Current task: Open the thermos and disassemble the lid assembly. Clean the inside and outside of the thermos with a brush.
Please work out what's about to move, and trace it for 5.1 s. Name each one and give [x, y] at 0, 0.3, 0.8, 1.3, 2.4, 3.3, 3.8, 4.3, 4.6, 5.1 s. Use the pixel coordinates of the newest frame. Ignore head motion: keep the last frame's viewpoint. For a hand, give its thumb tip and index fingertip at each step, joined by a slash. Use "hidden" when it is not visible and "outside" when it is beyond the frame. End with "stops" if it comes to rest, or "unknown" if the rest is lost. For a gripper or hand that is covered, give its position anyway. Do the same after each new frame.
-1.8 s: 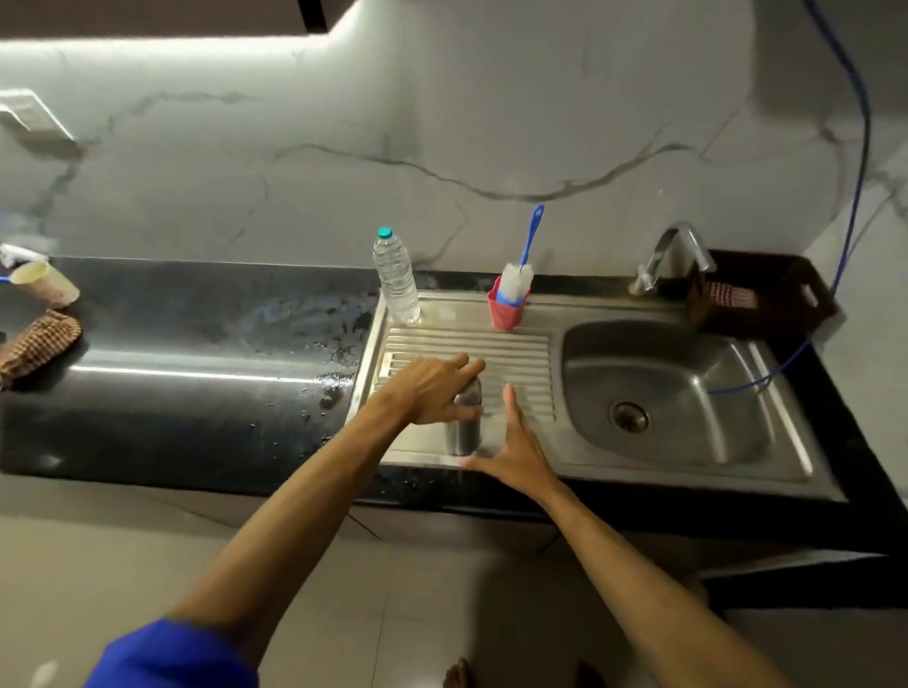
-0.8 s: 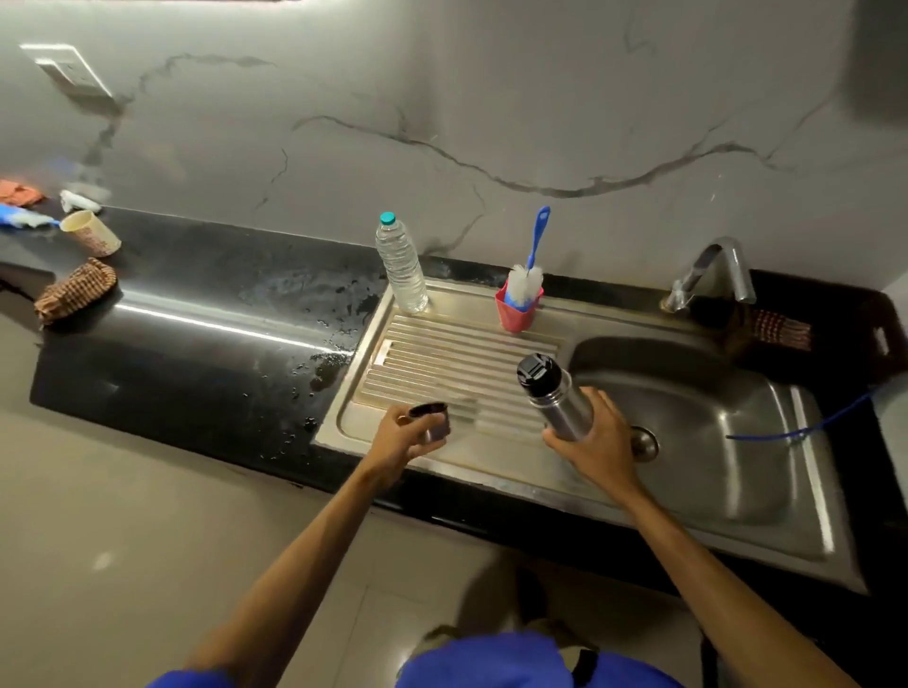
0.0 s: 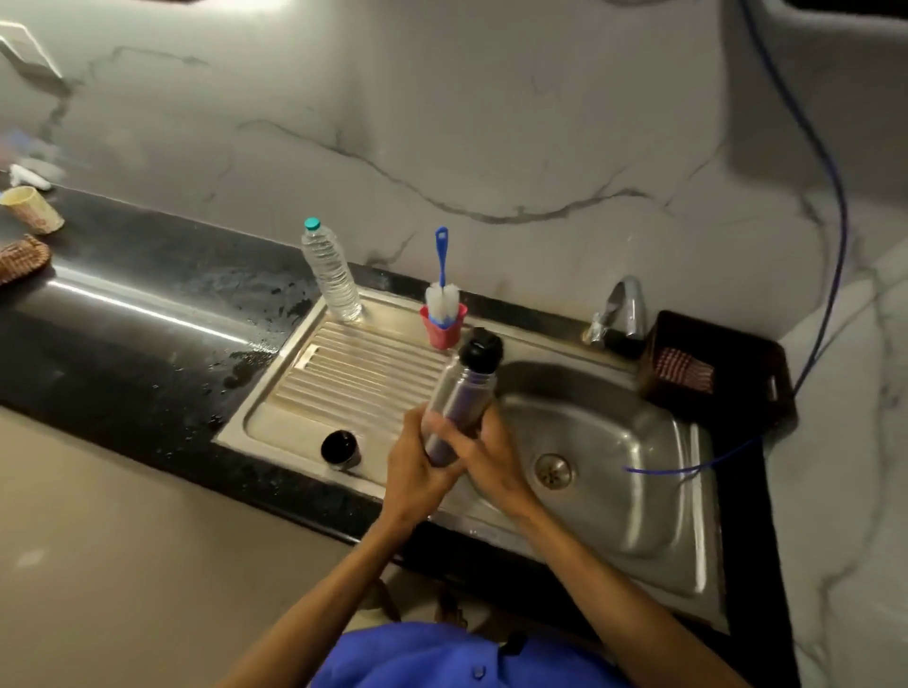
steel thermos body: [457, 409] [435, 398] [389, 382] [179, 394] [681, 401] [857, 319] [399, 314] [184, 355] [211, 382] [257, 341]
black thermos stopper: [482, 349] [477, 335] [464, 305] [388, 445] [384, 459] stops
left hand: [479, 463]/[445, 413] [436, 427]/[411, 376] [392, 437]/[375, 386] [217, 441]/[183, 399] [456, 444]/[472, 425] [456, 422]/[469, 405] [342, 383]/[347, 337] [204, 384]/[201, 348] [226, 400]/[231, 365] [272, 363]/[270, 330]
right hand: [423, 426]/[453, 395] [464, 322]/[494, 329] [461, 327]/[436, 280] [374, 460]/[398, 454] [642, 432]/[692, 390] [751, 356]/[746, 348] [401, 353]/[419, 312] [260, 296]/[257, 276] [276, 235]/[278, 232] [330, 246]/[333, 241]

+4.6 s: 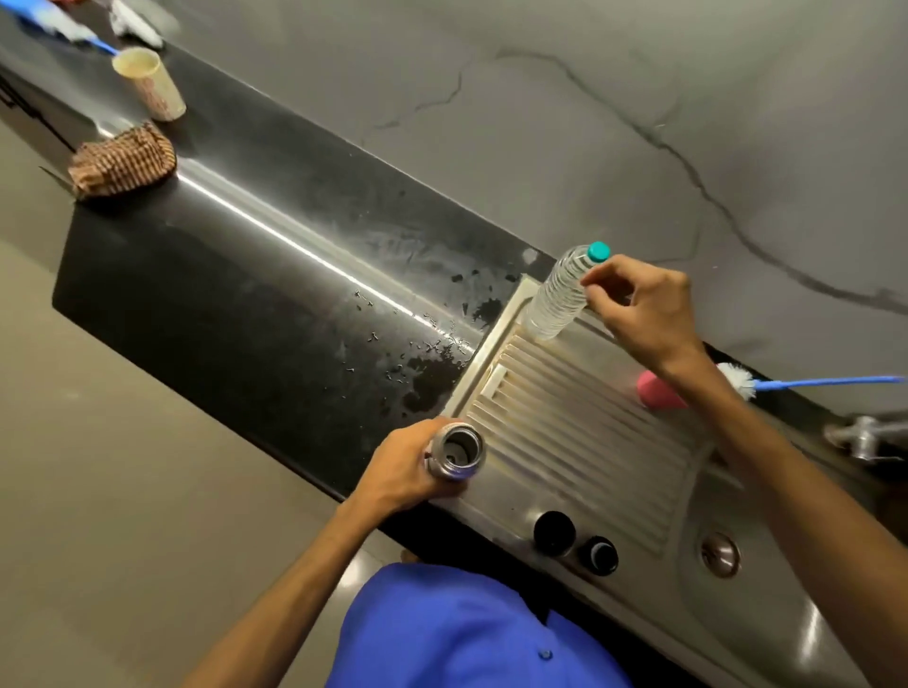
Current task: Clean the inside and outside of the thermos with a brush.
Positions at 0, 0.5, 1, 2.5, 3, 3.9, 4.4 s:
steel thermos body: [448, 454] [528, 429] [657, 454] [838, 478] [859, 475] outside outside
blue and white bottle brush: [741, 382] [741, 382] [760, 383] outside outside outside outside
left hand: [469, 486]/[466, 429] [546, 464]/[536, 407] [684, 500]/[662, 443] [837, 538]/[825, 465] [859, 529]/[845, 453] outside outside
right hand: [591, 289]/[589, 281] [669, 329]/[666, 315] [865, 396]/[853, 390] outside outside outside outside

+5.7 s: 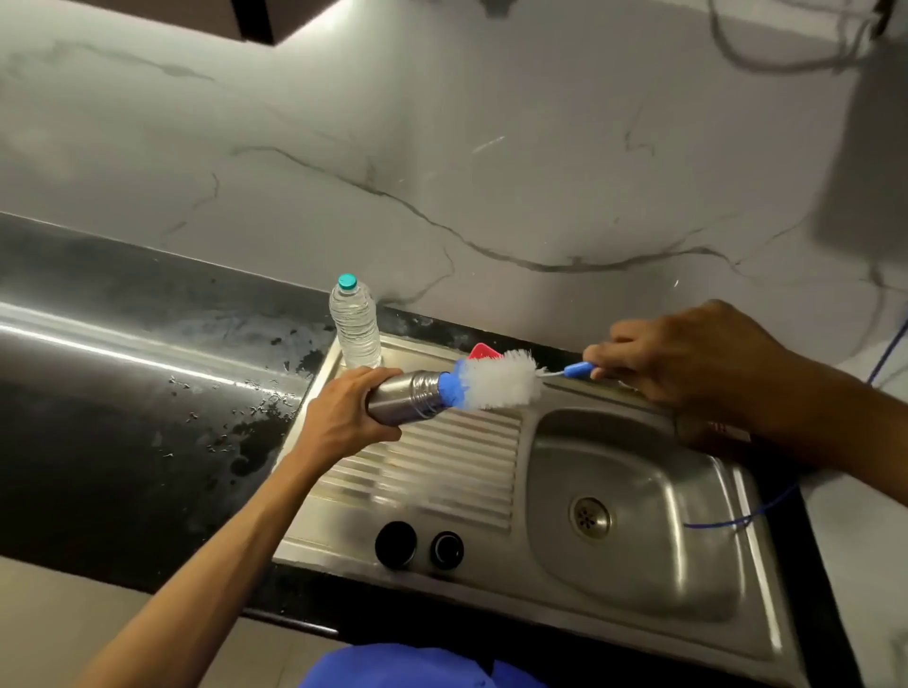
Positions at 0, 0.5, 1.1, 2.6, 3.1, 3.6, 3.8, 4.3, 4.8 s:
steel thermos body: [393, 400] [364, 375] [294, 389] [392, 420] [532, 420] [588, 447] [589, 454] [600, 448] [619, 468]
blue and white bottle brush: [504, 380] [472, 345] [564, 304] [589, 331] [772, 409] [850, 459] [864, 474] [784, 527] [759, 516]
left hand: [400, 440]/[401, 375] [363, 408]/[368, 348] [296, 423]/[300, 365] [411, 461]/[394, 407] [545, 467]/[534, 401] [595, 490]/[596, 418] [605, 491]/[615, 424] [622, 483]/[638, 426] [640, 502]/[654, 442]
right hand: [595, 374]/[599, 365] [597, 353]/[570, 330] [696, 301]/[663, 281] [665, 330]/[652, 323] outside outside outside [899, 542]/[901, 582] [820, 521]/[820, 551]

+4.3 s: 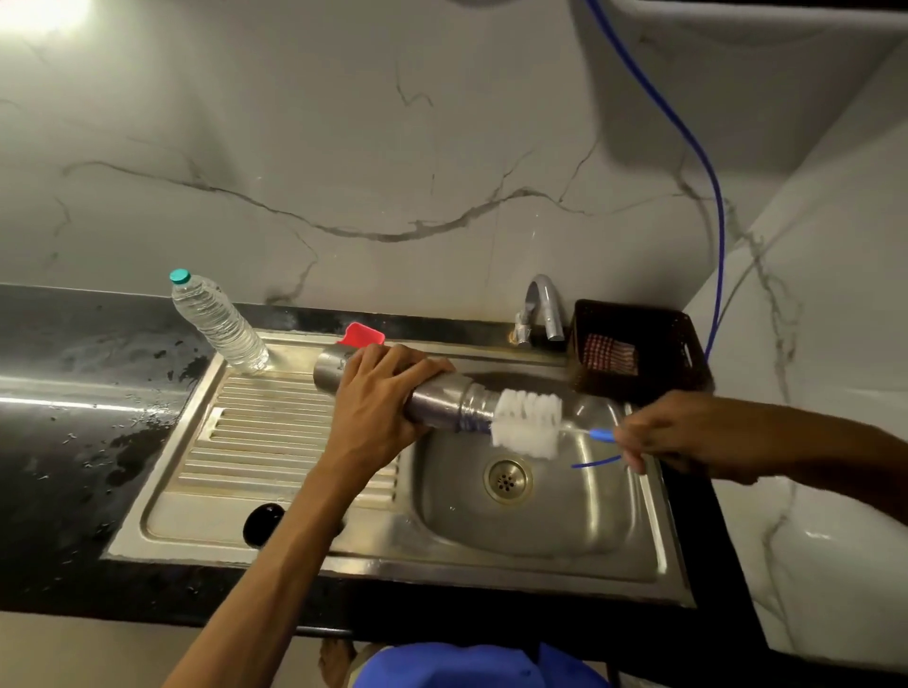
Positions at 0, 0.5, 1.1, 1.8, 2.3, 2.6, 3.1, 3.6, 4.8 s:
steel thermos body: [404, 389] [426, 405] [444, 419] [384, 417] [446, 441] [356, 450] [273, 439] [180, 414] [239, 399]
blue and white bottle brush: [529, 423] [526, 420] [530, 422] [489, 426] [512, 442] [501, 470] [505, 402] [362, 340] [381, 332]
left hand: [434, 420]/[436, 361] [452, 435]/[457, 375] [461, 451]/[462, 386] [405, 448]/[404, 383] [452, 472]/[451, 404] [360, 486]/[364, 419] [296, 484]/[277, 437] [201, 422]/[191, 398] [256, 385]/[218, 374]
right hand: [614, 414]/[632, 453] [575, 413]/[583, 443] [569, 436]/[592, 432] [591, 445]/[594, 439] [541, 450]/[560, 450] [624, 456]/[645, 479] [616, 399]/[637, 418] [419, 326]/[429, 332] [447, 337]/[438, 338]

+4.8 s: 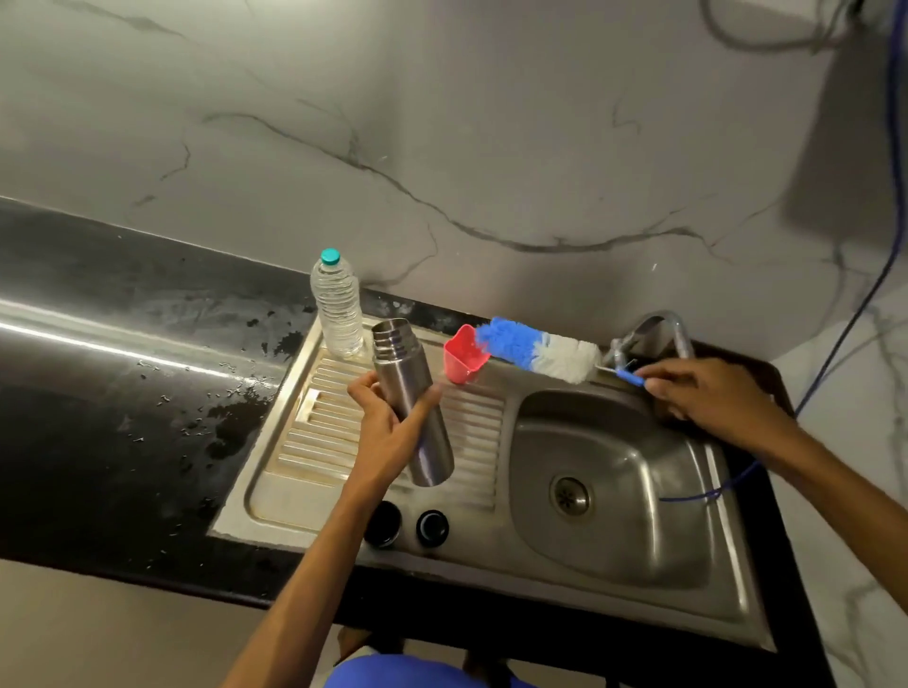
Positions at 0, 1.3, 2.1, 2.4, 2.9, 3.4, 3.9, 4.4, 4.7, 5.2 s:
steel thermos body: [414, 403] [682, 442] [647, 421] [582, 379] [625, 410] [542, 355] [552, 357] [576, 395] [540, 400] [598, 433]
blue and white bottle brush: [566, 357] [728, 388] [696, 392] [678, 440] [669, 382] [653, 389] [656, 416] [639, 393] [635, 426] [634, 400]
left hand: [439, 392]/[389, 372] [695, 466]/[677, 404] [658, 366]/[629, 366] [592, 332]/[571, 348] [632, 360]/[610, 359] [543, 319]/[534, 330] [566, 329]/[556, 339] [585, 372]/[583, 369] [547, 368]/[552, 360] [598, 386]/[601, 387]
right hand: [651, 379]/[635, 376] [800, 472]/[784, 440] [739, 494]/[742, 454] [736, 535]/[737, 496] [703, 482]/[709, 443] [719, 473]/[710, 433] [713, 504]/[706, 465] [695, 477]/[688, 435] [703, 509]/[693, 467] [686, 491]/[678, 448]

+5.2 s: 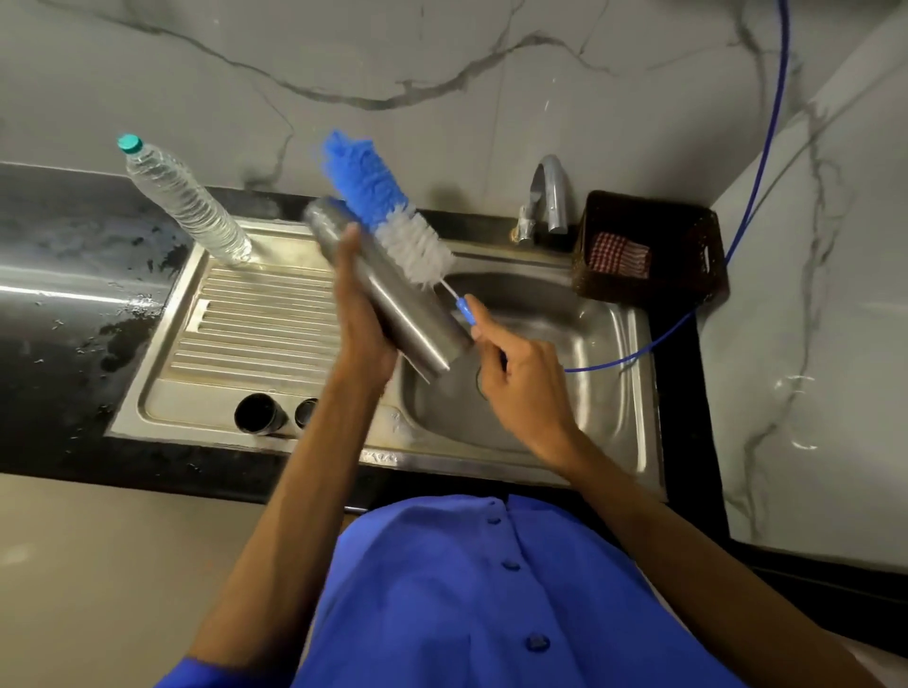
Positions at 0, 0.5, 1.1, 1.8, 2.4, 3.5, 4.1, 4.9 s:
steel thermos body: [390, 291] [413, 287] [374, 267] [419, 276] [369, 253] [338, 240] [246, 221] [96, 380]
blue and white bottle brush: [416, 247] [448, 251] [461, 294] [481, 282] [470, 289] [449, 265] [386, 312] [228, 325]
left hand: [365, 235]/[397, 241] [402, 223]/[415, 242] [369, 221]/[390, 236] [422, 232]/[408, 243] [344, 190]/[375, 220] [310, 188]/[334, 213] [207, 189]/[161, 193] [129, 377]/[72, 353]
right hand: [488, 341]/[476, 296] [519, 338]/[507, 295] [540, 377]/[529, 338] [546, 371]/[541, 332] [548, 376]/[536, 335] [533, 350]/[525, 309] [460, 373]/[447, 345] [295, 374]/[278, 353]

